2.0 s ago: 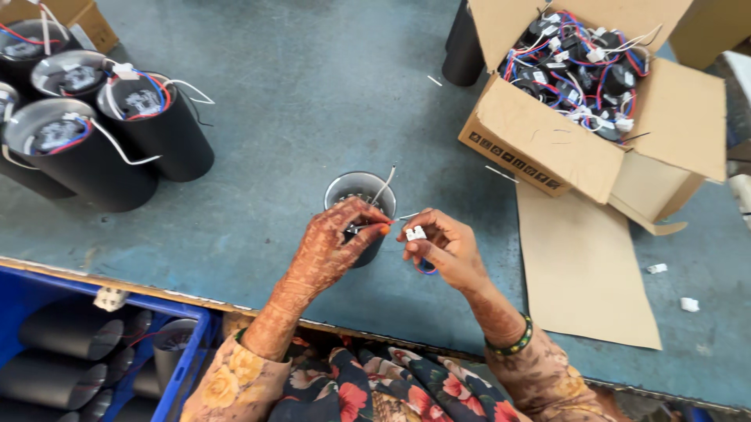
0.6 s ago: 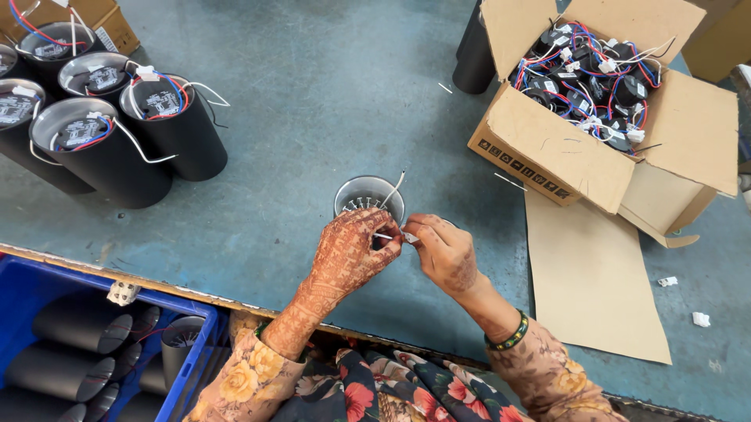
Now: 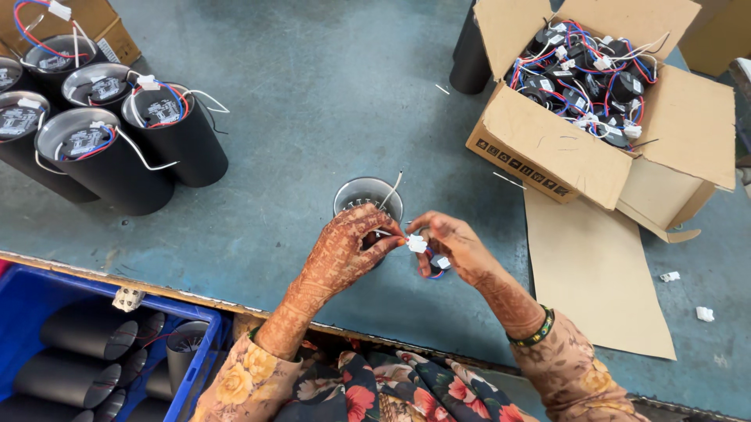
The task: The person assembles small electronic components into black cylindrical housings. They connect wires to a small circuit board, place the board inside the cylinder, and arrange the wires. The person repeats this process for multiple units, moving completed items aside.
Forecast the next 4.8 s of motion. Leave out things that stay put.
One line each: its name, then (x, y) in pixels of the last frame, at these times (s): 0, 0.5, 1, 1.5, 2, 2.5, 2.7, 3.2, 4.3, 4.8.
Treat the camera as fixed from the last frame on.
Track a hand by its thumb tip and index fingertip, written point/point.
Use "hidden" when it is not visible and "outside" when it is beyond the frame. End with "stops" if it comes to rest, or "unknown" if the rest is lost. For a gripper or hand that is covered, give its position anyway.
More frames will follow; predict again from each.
round black electronic module with wires and white connector: (435, 264) (433, 265) (439, 259) (435, 259) (430, 259) (433, 260) (440, 255) (437, 260) (572, 236) (544, 238)
left hand: (398, 244)/(393, 235) (393, 179)/(386, 167) (399, 227)/(398, 218) (399, 231)/(399, 220) (399, 235)/(398, 221) (401, 230)/(399, 217) (381, 236)/(380, 211) (319, 311)/(318, 294) (507, 261)/(520, 219) (479, 223)/(493, 209)
right hand: (438, 223)/(411, 234) (438, 227)/(422, 240) (428, 223)/(424, 217) (418, 234)/(423, 223) (417, 229)/(419, 220) (411, 230)/(418, 215) (458, 221)/(463, 198) (449, 282)/(435, 244) (580, 260)/(584, 225) (593, 240)/(529, 212)

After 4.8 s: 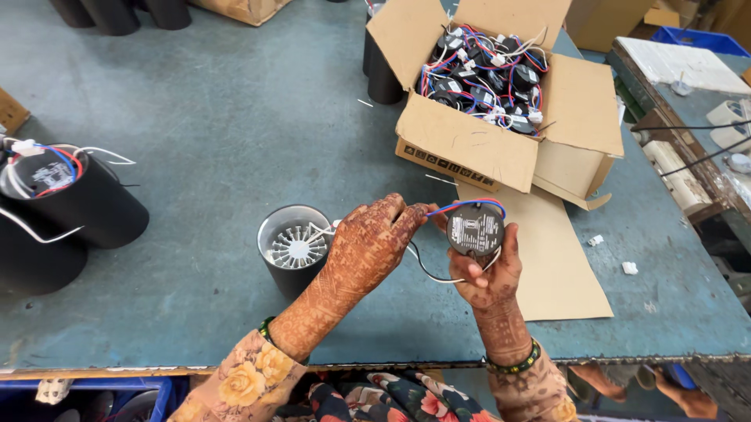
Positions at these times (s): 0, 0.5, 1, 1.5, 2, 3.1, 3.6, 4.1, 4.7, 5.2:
round black electronic module with wires and white connector: (475, 229) (433, 199) (394, 252) (378, 263) (351, 244) (317, 218) (313, 222) (310, 226) (315, 237) (306, 234)
left hand: (412, 226)/(423, 210) (398, 244)/(398, 239) (388, 248)/(387, 240) (344, 251)/(349, 226) (365, 281)/(327, 213) (322, 248)/(290, 188) (331, 254)/(291, 189) (322, 254)/(297, 195) (302, 251)/(308, 230) (288, 233)/(286, 218)
right hand: (520, 221)/(459, 205) (460, 206)/(437, 176) (380, 220)/(387, 247) (381, 228)/(360, 259) (363, 215)/(346, 227) (330, 207)/(313, 208) (334, 218)/(314, 207) (329, 234)/(311, 198) (337, 236)/(327, 222) (326, 255)/(319, 230)

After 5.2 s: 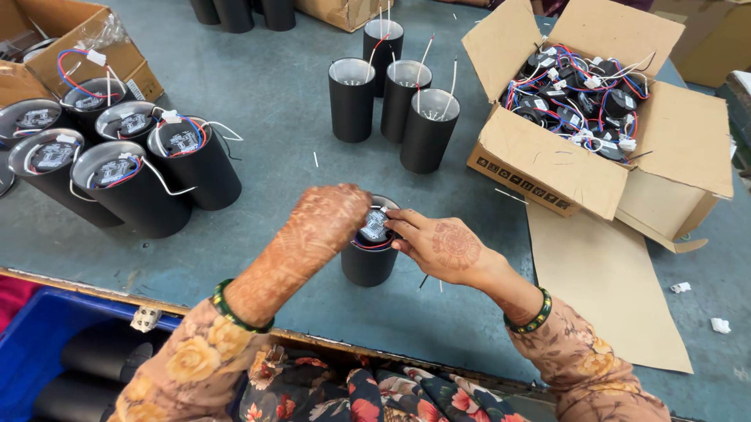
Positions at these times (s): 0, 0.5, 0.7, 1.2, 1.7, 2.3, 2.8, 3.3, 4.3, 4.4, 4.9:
round black electronic module with wires and white connector: (374, 226) (373, 226) (374, 227) (373, 229) (374, 228) (382, 227) (389, 229) stops
left hand: (358, 223)/(358, 209) (349, 215)/(352, 208) (351, 224)/(348, 217) (357, 220)/(345, 218) (371, 224)/(364, 206) (377, 243)/(372, 213) (390, 239)/(386, 221) (379, 240)/(382, 218) (379, 248)/(396, 210) (380, 248)/(398, 208) (382, 245)/(388, 204)
right hand: (393, 248)/(390, 224) (387, 252)/(390, 228) (387, 253)/(393, 228) (385, 258)/(393, 228) (387, 253)/(393, 231) (386, 255)/(398, 236) (386, 256)/(397, 231) (383, 260)/(393, 223) (434, 255)/(432, 239) (437, 267)/(432, 257) (410, 303)/(411, 293)

